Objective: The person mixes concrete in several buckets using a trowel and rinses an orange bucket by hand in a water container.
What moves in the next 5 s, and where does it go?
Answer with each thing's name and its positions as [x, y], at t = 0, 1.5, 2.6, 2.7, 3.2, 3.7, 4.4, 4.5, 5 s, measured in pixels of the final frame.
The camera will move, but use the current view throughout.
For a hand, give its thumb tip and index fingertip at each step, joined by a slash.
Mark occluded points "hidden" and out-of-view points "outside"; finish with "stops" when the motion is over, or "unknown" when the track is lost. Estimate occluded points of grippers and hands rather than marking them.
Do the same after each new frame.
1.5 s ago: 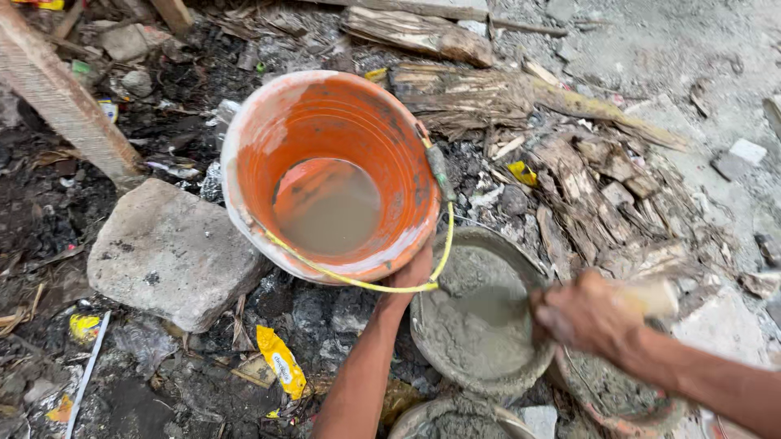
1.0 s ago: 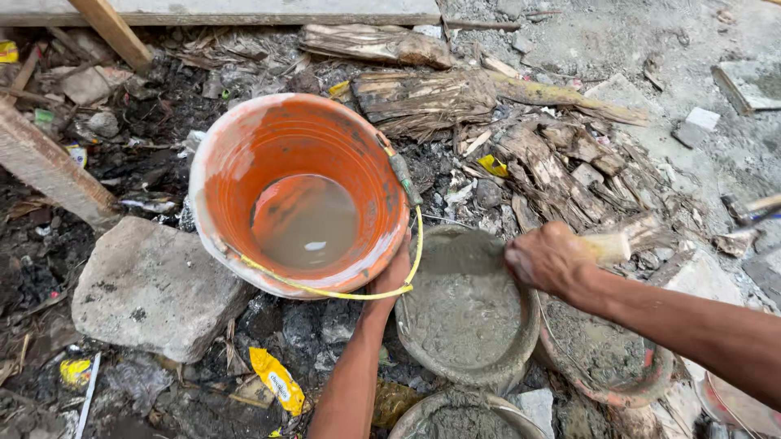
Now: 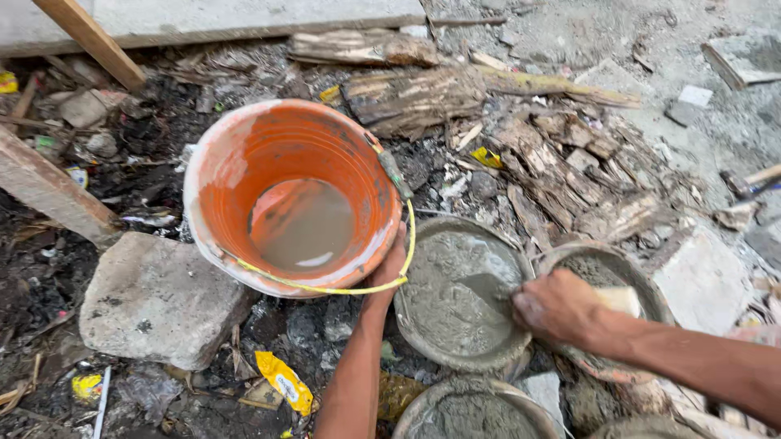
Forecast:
trowel with wooden handle: [537, 300] [618, 383] [696, 348] outside [687, 294] [687, 264] [662, 298] [676, 280] [661, 279]
left hand: [403, 226]/[390, 212] [405, 233]/[393, 223] [411, 228]/[392, 229] [409, 233]/[391, 238] [415, 223]/[397, 232] [407, 229]/[392, 241] [414, 227]/[397, 234] [412, 232]/[396, 240] [419, 230]/[400, 231]
right hand: [524, 301]/[550, 301] [616, 435]/[635, 400] [686, 321]/[696, 329] outside [686, 285]/[689, 287] [708, 265]/[720, 266] [664, 292]/[672, 294] [667, 267]/[674, 270] [659, 258]/[663, 267]

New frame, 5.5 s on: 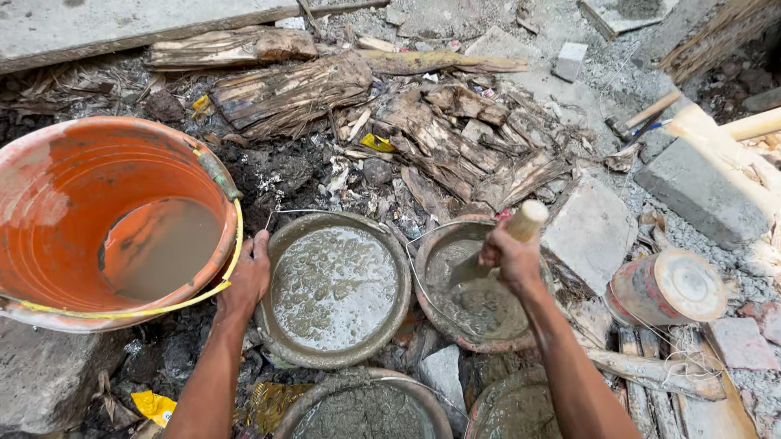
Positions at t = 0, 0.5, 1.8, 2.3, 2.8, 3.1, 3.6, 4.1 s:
orange bucket with yellow handle: [113, 223] [120, 213] [107, 249] [86, 259] [87, 252] [93, 244] [80, 251] [74, 248]
trowel with wooden handle: [494, 250] [530, 246] [491, 228] [491, 237] [466, 257] [512, 221] [522, 237] [518, 270]
left hand: [265, 233]/[253, 237] [266, 228]/[257, 230] [252, 236]/[244, 238] [253, 250]/[253, 254] [253, 253]/[241, 254] [260, 248]/[249, 255] [251, 248]/[242, 252] [248, 249]/[249, 259]
right hand: [493, 231]/[500, 234] [518, 227]/[524, 235] [498, 220]/[503, 217] [483, 223]/[489, 218] [456, 263]/[458, 253] [503, 201]/[524, 189] [510, 213]/[513, 220] [516, 248]/[519, 257]

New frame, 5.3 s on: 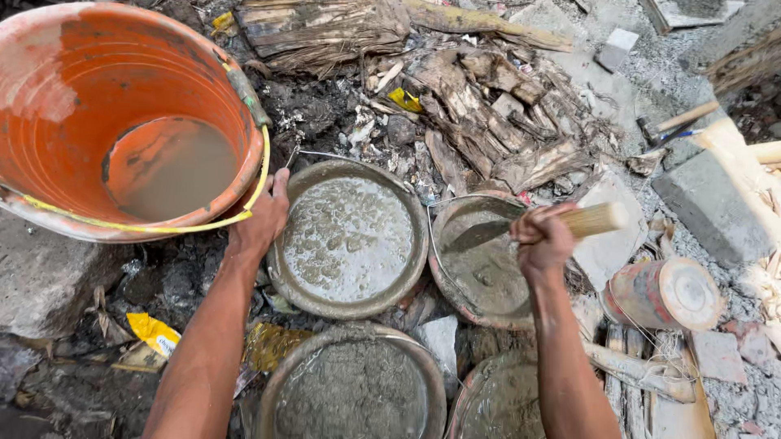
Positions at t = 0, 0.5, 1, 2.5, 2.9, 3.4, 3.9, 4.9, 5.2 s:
orange bucket with yellow handle: [124, 121] [113, 126] [103, 129] [97, 145] [90, 132] [111, 144] [111, 135] [128, 121] [124, 128]
trowel with wooden handle: [527, 228] [526, 245] [522, 248] [553, 244] [527, 243] [541, 234] [544, 265] [562, 236] [529, 232]
left hand: [285, 176]/[279, 187] [281, 173]/[271, 181] [279, 173]/[270, 182] [274, 182]/[271, 197] [274, 177]/[268, 190] [278, 187]/[270, 197] [284, 177]/[270, 181] [292, 167]/[277, 170] [285, 172]/[271, 181]
right hand: [538, 217]/[543, 219] [536, 232]/[547, 232] [522, 244]/[542, 238] [564, 231]/[564, 241] [544, 222]/[552, 222] [540, 246]/[543, 244] [558, 252]/[566, 255] [562, 211]/[567, 215] [524, 212]/[531, 215]

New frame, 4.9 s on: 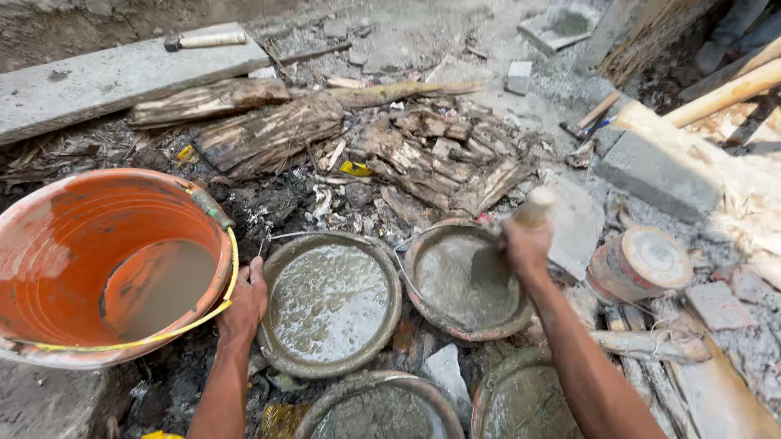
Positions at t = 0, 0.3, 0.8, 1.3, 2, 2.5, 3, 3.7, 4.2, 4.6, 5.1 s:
orange bucket with yellow handle: [107, 267] [105, 275] [94, 283] [90, 281] [109, 262] [90, 266] [89, 284] [91, 286] [97, 275] stops
trowel with wooden handle: [512, 238] [487, 243] [468, 251] [484, 243] [505, 281] [508, 249] [482, 240] [459, 257] [499, 243] [461, 212] [454, 229]
left hand: [259, 258]/[249, 265] [254, 265]/[247, 276] [251, 277]/[246, 290] [248, 275]/[246, 291] [252, 253]/[247, 265] [246, 265]/[240, 275] [249, 274]/[239, 287] [247, 284]/[244, 293] [255, 264]/[242, 270] stops
right hand: [504, 216]/[509, 219] [477, 228]/[483, 228] [462, 247]/[466, 236] [477, 229]/[482, 230] [505, 267]/[517, 261] [512, 232]/[520, 233] [472, 232]/[480, 227] [453, 247]/[459, 239] [484, 221]/[490, 222] [455, 202]/[460, 203] [449, 225]/[454, 219]

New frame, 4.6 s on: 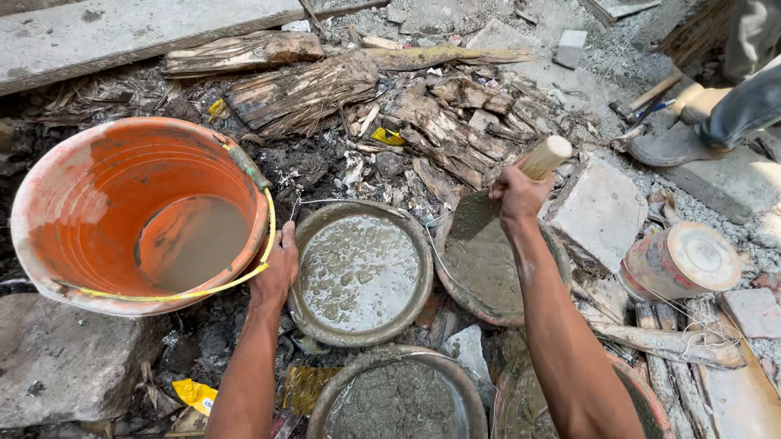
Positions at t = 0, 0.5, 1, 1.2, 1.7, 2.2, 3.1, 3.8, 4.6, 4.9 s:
orange bucket with yellow handle: [142, 216] [144, 220] [150, 221] [152, 217] [162, 218] [159, 222] [161, 222] [165, 221] [158, 206] [155, 205]
trowel with wooden handle: [505, 191] [497, 209] [555, 221] [561, 249] [562, 266] [568, 256] [540, 283] [546, 215] [562, 249] [543, 244]
left hand: [292, 226]/[280, 234] [294, 228]/[284, 234] [292, 230]/[280, 237] [294, 228]/[281, 233] [290, 233]/[285, 246] [289, 233]/[278, 240] [294, 235]/[282, 240] [294, 228]/[281, 234] [291, 216]/[286, 226] [298, 214]/[286, 218]
right hand: [500, 180]/[505, 183] [492, 204]/[498, 199] [557, 197]/[562, 199] [563, 226]/[581, 225] [585, 250]/[586, 255] [562, 245]/[567, 248] [561, 252]/[567, 255] [541, 194]/[542, 199] [559, 241]/[565, 239] [539, 234]/[545, 228]

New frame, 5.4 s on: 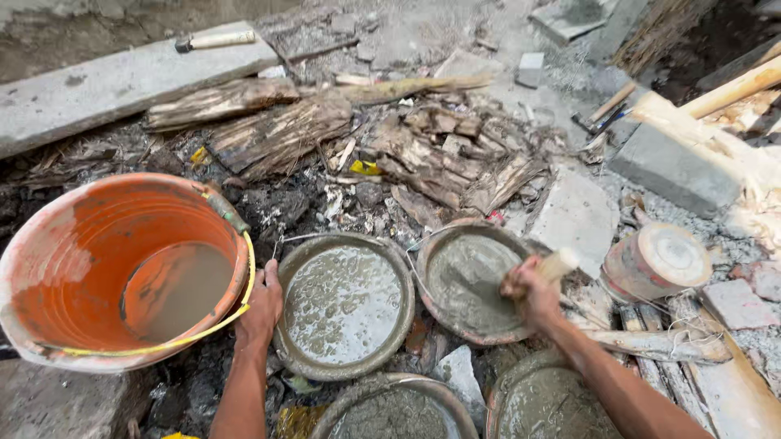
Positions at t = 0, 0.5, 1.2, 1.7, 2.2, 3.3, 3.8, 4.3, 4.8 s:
orange bucket with yellow handle: [124, 271] [118, 274] [116, 281] [104, 274] [120, 275] [121, 280] [104, 292] [117, 301] [99, 283]
trowel with wooden handle: [522, 282] [501, 230] [479, 267] [466, 261] [515, 274] [515, 265] [521, 272] [527, 283] [610, 326]
left hand: [274, 264]/[261, 269] [269, 270]/[263, 279] [269, 274]/[264, 282] [265, 263]/[252, 270] [270, 271]/[265, 277] [270, 279]/[261, 286] [261, 288]/[257, 295] [260, 281]/[257, 295] [240, 312]/[256, 323]
right hand: [519, 275]/[529, 248] [499, 225]/[504, 220] [472, 265]/[477, 262] [458, 279]/[457, 270] [513, 251]/[521, 257] [525, 273]/[532, 266] [502, 279]/[507, 271] [518, 279]/[528, 268] [624, 315]/[640, 321]

